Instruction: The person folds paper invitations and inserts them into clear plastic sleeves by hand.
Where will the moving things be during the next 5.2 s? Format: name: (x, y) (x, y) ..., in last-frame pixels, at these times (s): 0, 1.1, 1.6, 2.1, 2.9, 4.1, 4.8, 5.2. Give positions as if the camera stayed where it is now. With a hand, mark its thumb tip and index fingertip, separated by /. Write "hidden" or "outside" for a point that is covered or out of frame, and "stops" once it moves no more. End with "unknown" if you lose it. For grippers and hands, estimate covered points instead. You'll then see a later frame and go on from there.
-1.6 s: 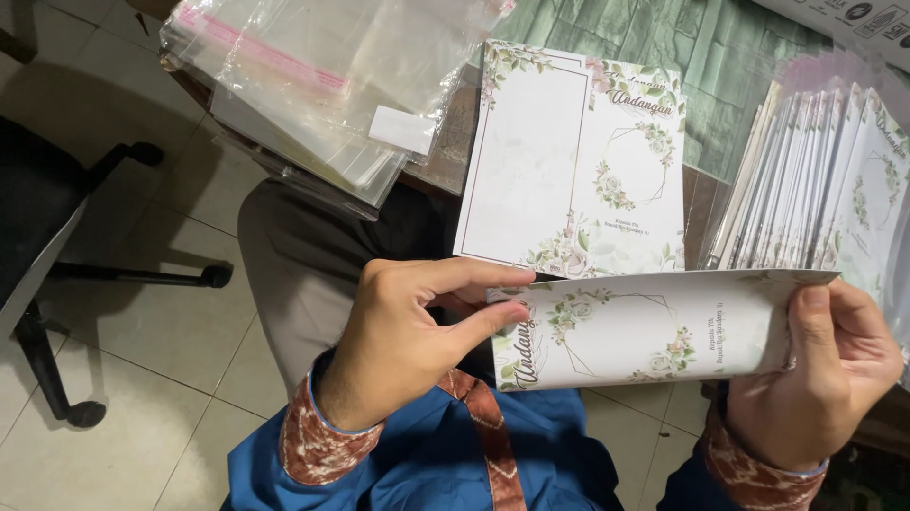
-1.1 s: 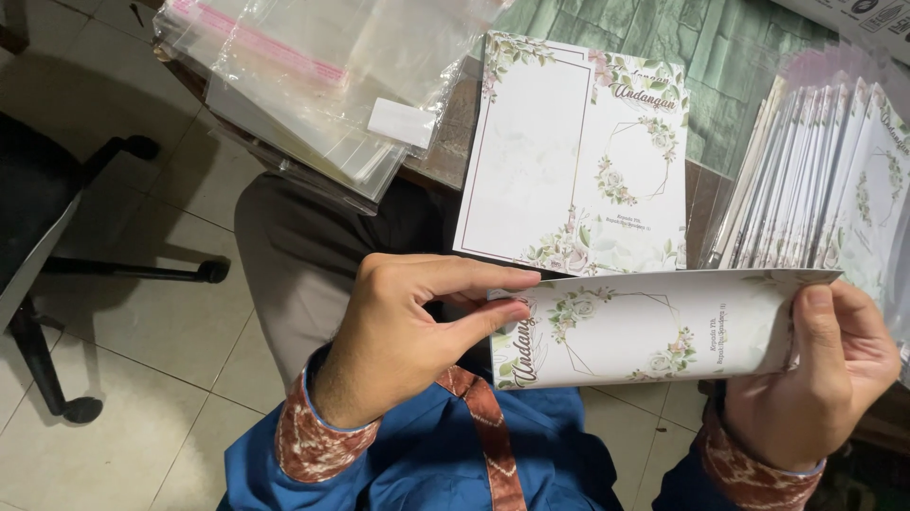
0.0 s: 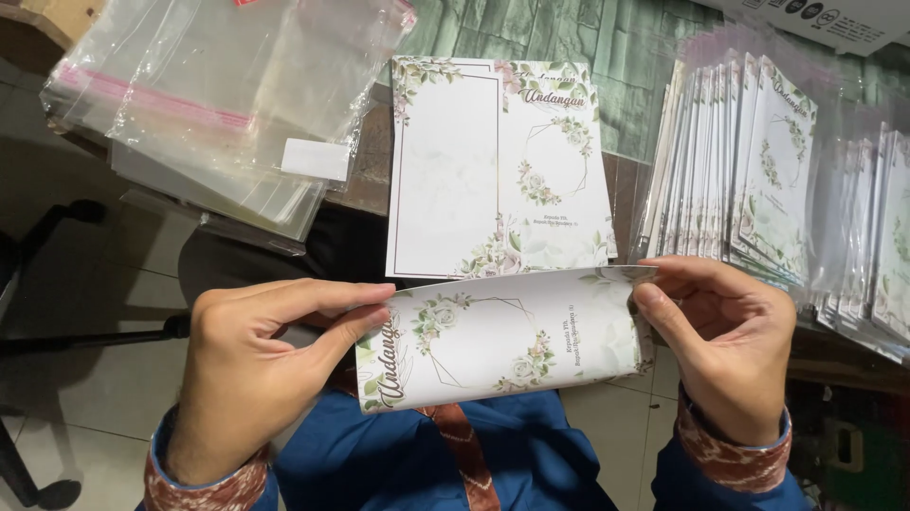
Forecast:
folded floral invitation card: (500, 338) (487, 341) (491, 333) (502, 309) (509, 196) (502, 188) stops
left hand: (387, 311)/(384, 292) (383, 307)/(386, 291) (388, 298)/(389, 280) (400, 272)/(402, 256) (382, 180)/(436, 173) (497, 187)/(476, 165) (514, 184)/(508, 155) (514, 194)/(505, 156)
right hand: (638, 288)/(647, 266) (619, 305)/(608, 263) (626, 298)/(611, 258) (635, 268)/(609, 234) (582, 180)/(579, 167) (539, 217)/(558, 163) (527, 217)/(549, 155) (525, 219)/(550, 154)

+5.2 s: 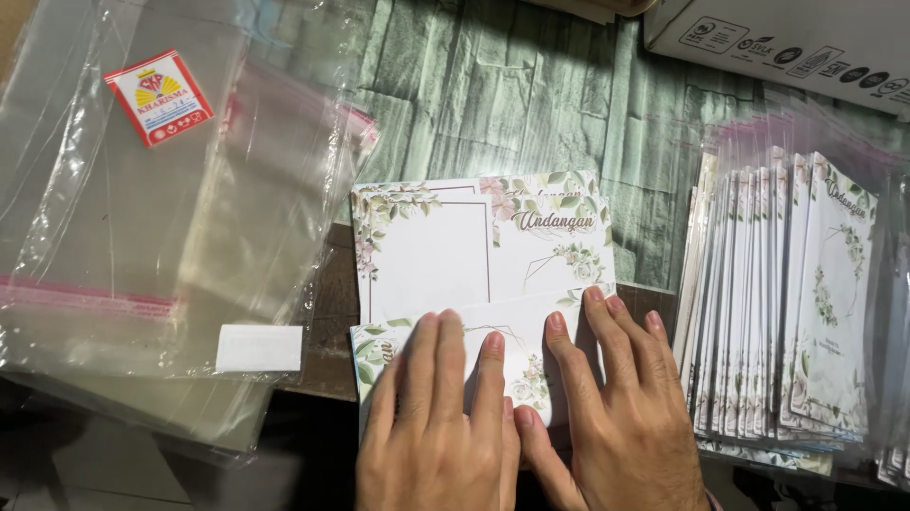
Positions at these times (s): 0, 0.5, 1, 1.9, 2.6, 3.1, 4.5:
folded floral invitation card: (491, 369) (493, 379) (494, 392) (499, 393) (502, 376) stops
left hand: (507, 391)/(495, 337) (505, 429)/(495, 353) (501, 444)/(498, 366) (520, 402)/(487, 383) (505, 375)/(477, 370) (482, 405)/(462, 370) (474, 414)/(463, 375)
right hand: (522, 409)/(551, 324) (517, 419)/(552, 343) (524, 439)/(556, 360) (544, 484)/(537, 402) (506, 400)/(574, 374) (503, 433)/(588, 393) (544, 435)/(612, 357)

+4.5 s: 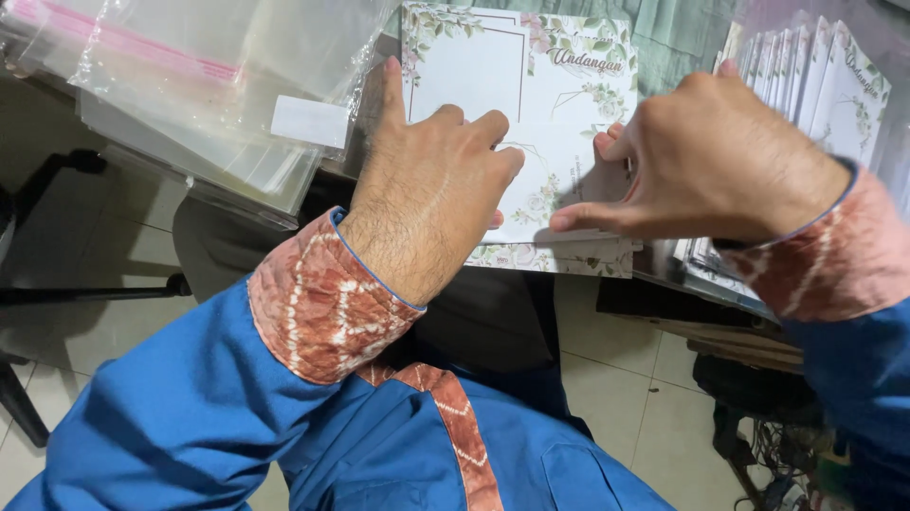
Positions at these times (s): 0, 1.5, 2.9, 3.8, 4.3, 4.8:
folded floral invitation card: (523, 182) (529, 169) (526, 135) (523, 135) (522, 134) (539, 135)
left hand: (497, 219)/(491, 179) (536, 236)/(512, 152) (498, 273)/(476, 180) (532, 292)/(510, 184) (450, 268)/(403, 163) (509, 285)/(485, 170)
right hand: (560, 232)/(628, 176) (609, 203)/(615, 137) (569, 211)/(569, 197) (569, 219)/(564, 199) (569, 219)/(566, 198) (571, 221)/(584, 207)

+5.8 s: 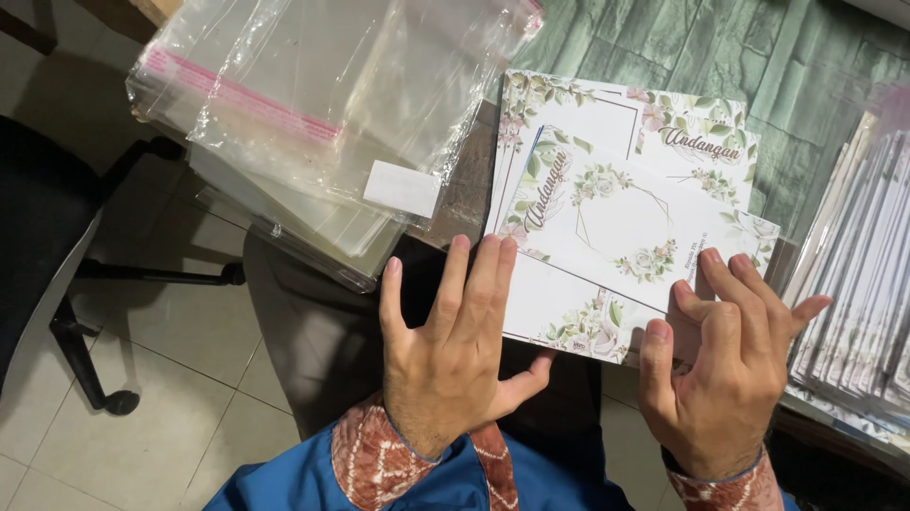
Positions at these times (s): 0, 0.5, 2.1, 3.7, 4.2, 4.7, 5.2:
folded floral invitation card: (637, 230) (632, 239) (610, 235) (627, 448) (711, 389) (773, 346) (686, 357)
clear plastic sleeve: hidden hidden hidden hidden hidden (449, 270) (621, 367)
left hand: (556, 353)/(504, 241) (562, 379)/(555, 274) (504, 368)/(481, 332) (477, 497)/(508, 470) (445, 338)/(413, 162) (432, 334)/(426, 324) outside
right hand: (662, 319)/(677, 314) (655, 324)/(674, 298) (744, 296)/(743, 299) unknown

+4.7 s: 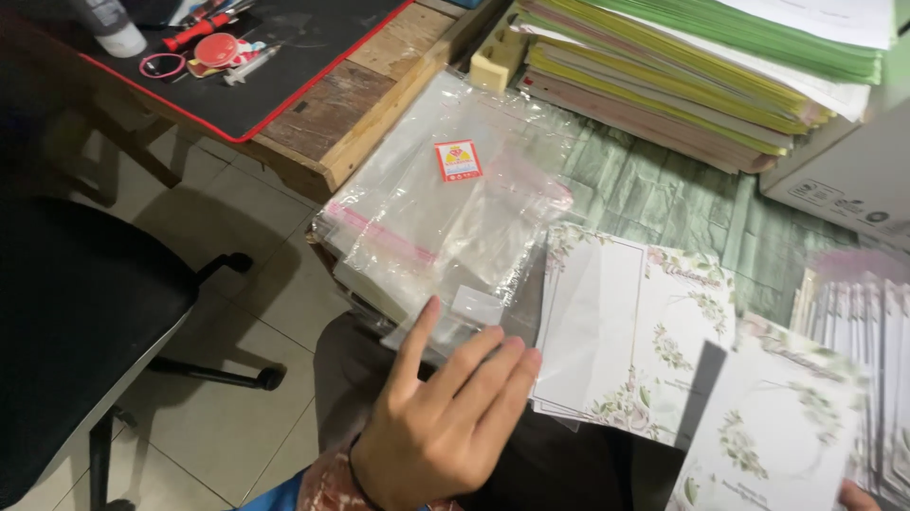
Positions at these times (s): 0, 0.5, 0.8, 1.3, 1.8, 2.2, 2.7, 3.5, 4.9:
folded floral invitation card: (771, 433) (710, 461) (704, 470) (700, 465) (797, 465) outside (880, 279) (801, 298) (826, 290)
clear plastic sleeve: (547, 334) (654, 441) (680, 502) (634, 481) (627, 460) (629, 429) (647, 431) (678, 473) (647, 410)
left hand: (537, 371)/(531, 367) outside outside (669, 340)/(663, 327) (667, 328)/(654, 326) (683, 345)/(681, 349) (710, 348)/(704, 347) (751, 338)/(741, 336) (694, 306)/(725, 317)
right hand: (778, 460)/(770, 414) outside/(732, 486) (741, 507)/(727, 499) (732, 502)/(718, 498) outside outside (884, 330)/outside (823, 343)/(812, 325) (851, 318)/(848, 304)

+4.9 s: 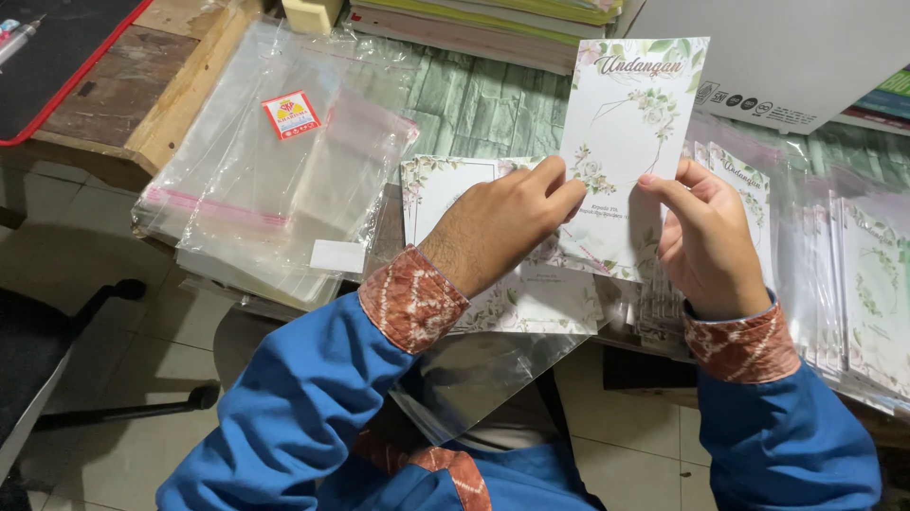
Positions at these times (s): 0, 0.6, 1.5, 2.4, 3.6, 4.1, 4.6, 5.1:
folded floral invitation card: (626, 159) (646, 129) (632, 143) (563, 208) (473, 294) (531, 261) (793, 280) (895, 286)
clear plastic sleeve: (509, 309) (516, 290) (500, 290) (513, 297) (491, 297) (546, 240) (838, 273) outside
left hand: (531, 205)/(552, 206) (558, 191)/(564, 197) (528, 201)/(507, 139) (519, 234)/(519, 192) (536, 224)/(536, 187) (525, 118)/(508, 83) (852, 138)/(833, 107) outside
right hand: (645, 178)/(645, 167) (639, 180)/(645, 181) (627, 193)/(657, 200) (638, 184)/(663, 137) (662, 186)/(580, 196) (677, 352)/(646, 274) (895, 404)/(891, 371) outside

